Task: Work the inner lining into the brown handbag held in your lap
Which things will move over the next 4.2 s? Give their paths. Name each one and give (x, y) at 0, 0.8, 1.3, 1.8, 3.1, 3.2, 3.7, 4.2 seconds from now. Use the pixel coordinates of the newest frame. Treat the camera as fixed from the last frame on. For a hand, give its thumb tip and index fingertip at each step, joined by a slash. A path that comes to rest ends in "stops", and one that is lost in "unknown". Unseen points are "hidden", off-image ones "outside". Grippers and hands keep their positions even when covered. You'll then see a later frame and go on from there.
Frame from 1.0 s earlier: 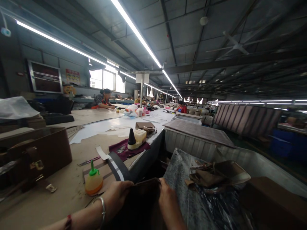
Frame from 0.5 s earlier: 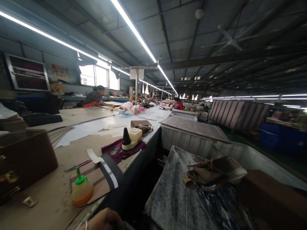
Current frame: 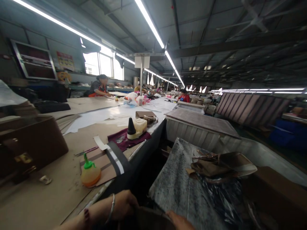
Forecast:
brown handbag with olive fabric lining: (150, 220) outside (131, 213) outside outside outside outside outside
right hand: (167, 227)/(161, 211) (145, 210)/(144, 205) (139, 215)/(138, 209) (145, 208)/(144, 209) (150, 211)/(152, 212) (149, 211)/(152, 212) (152, 218)/(154, 207) (151, 221)/(153, 221)

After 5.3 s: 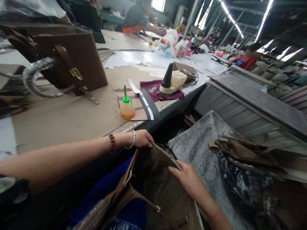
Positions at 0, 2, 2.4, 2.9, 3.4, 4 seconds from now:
brown handbag with olive fabric lining: (153, 193) (152, 155) (150, 185) (148, 182) (145, 200) (154, 203)
left hand: (152, 147)/(155, 148) (145, 146)/(150, 150) (148, 148)/(154, 150) (151, 149)/(157, 151) (154, 150)/(157, 152) (159, 155)/(163, 158)

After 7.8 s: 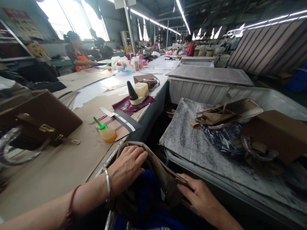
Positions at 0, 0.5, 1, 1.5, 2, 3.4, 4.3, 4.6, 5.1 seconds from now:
brown handbag with olive fabric lining: (146, 185) (145, 178) (144, 175) (152, 169) (155, 166) stops
left hand: (142, 167)/(148, 155) (147, 164)/(146, 165) (148, 161)/(148, 162) (155, 154)/(152, 156) (157, 153)/(155, 155) (151, 146)/(149, 149) (151, 147)/(150, 149) (150, 148)/(149, 149) (151, 146)/(151, 148)
right hand: (177, 184)/(168, 178) (173, 173)/(168, 173) (162, 165)/(159, 164) (165, 160)/(167, 166) (166, 158)/(167, 164) (167, 153)/(166, 159) (163, 151)/(164, 156) (161, 150)/(163, 155) (157, 150)/(158, 154)

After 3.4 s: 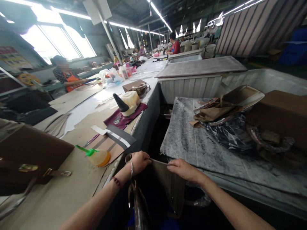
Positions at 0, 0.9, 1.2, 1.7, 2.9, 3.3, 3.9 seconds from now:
brown handbag with olive fabric lining: (156, 188) (156, 187) (156, 185) (156, 185) (153, 185) (150, 187) (143, 198)
left hand: (150, 161)/(148, 165) (150, 162)/(149, 164) (149, 163)/(148, 165) (150, 161)/(151, 163) (142, 159)/(142, 160) (142, 165)/(143, 163) (115, 194)/(117, 169)
right hand: (168, 167)/(168, 174) (163, 164)/(166, 170) (162, 164)/(165, 169) (157, 165)/(160, 168) (150, 162)/(151, 162) (148, 158)/(150, 161) (155, 157)/(157, 160)

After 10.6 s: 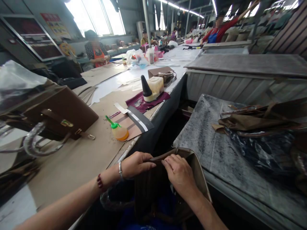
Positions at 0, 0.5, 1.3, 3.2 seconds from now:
left hand: (155, 166)/(153, 168) (157, 166)/(149, 172) (160, 169)/(156, 175) unknown
right hand: (165, 160)/(166, 167) (162, 160)/(163, 164) (173, 159)/(172, 151) unknown

